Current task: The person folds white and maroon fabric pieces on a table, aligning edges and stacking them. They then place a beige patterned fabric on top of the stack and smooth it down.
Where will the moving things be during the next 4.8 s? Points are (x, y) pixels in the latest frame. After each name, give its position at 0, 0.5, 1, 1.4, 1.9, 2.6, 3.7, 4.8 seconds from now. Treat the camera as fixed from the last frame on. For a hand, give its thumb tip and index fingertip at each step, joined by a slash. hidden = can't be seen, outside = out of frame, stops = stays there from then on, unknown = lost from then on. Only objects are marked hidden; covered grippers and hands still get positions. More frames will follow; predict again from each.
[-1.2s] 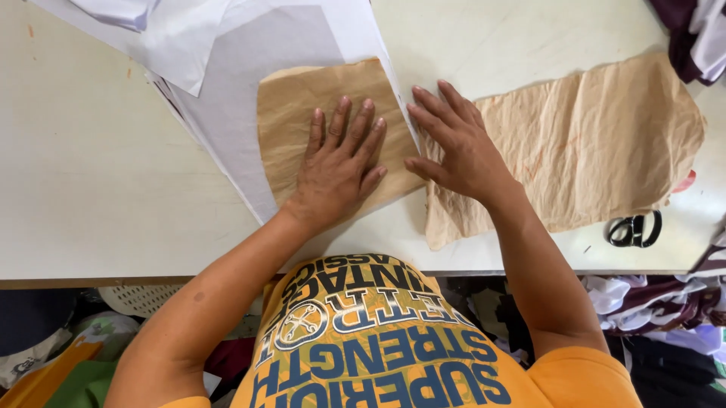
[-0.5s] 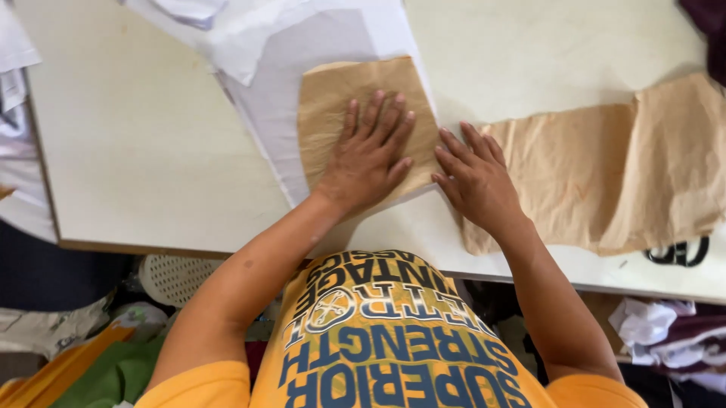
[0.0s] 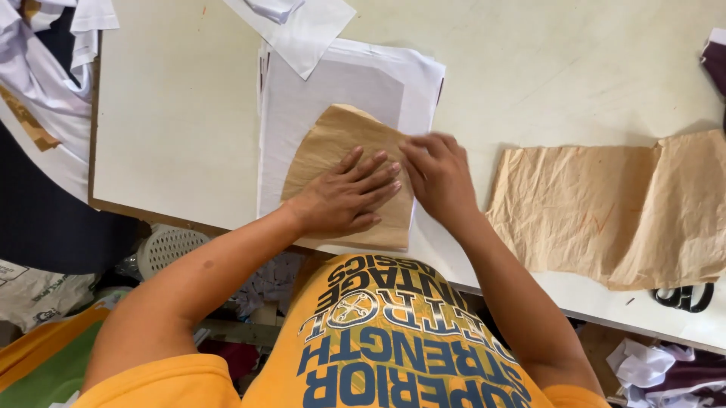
stack of folded white fabric: (346, 136) (344, 141) (340, 142) (336, 147) (384, 153) (382, 146) (376, 155) (373, 147)
left hand: (381, 220)/(398, 185) (374, 218)/(394, 185) (373, 218)/(393, 184) (378, 202)/(387, 170) (378, 204)/(397, 170) (330, 180)/(325, 139) (263, 143)/(271, 129) (384, 198)/(392, 166)
right hand: (403, 164)/(400, 152) (357, 127)/(356, 110) (381, 114)/(374, 97) (385, 168)/(375, 145) (401, 216)/(408, 188) (392, 223)/(402, 193) stops

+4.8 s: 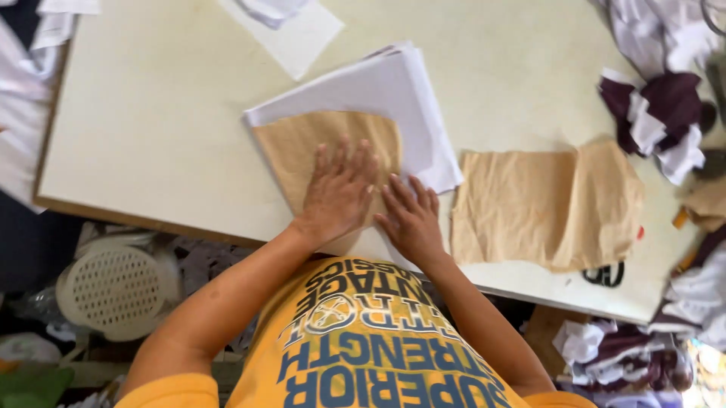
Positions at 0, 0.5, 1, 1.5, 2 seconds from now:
stack of folded white fabric: (357, 147) (360, 139) (357, 140) (376, 129) (371, 132)
left hand: (371, 191)/(377, 163) (379, 200)/(378, 163) (376, 205)/(380, 167) (390, 193)/(400, 150) (391, 194)/(390, 151)
right hand: (376, 216)/(383, 189) (387, 157)/(391, 135) (381, 136)/(385, 114) (642, 77)/(640, 64) outside

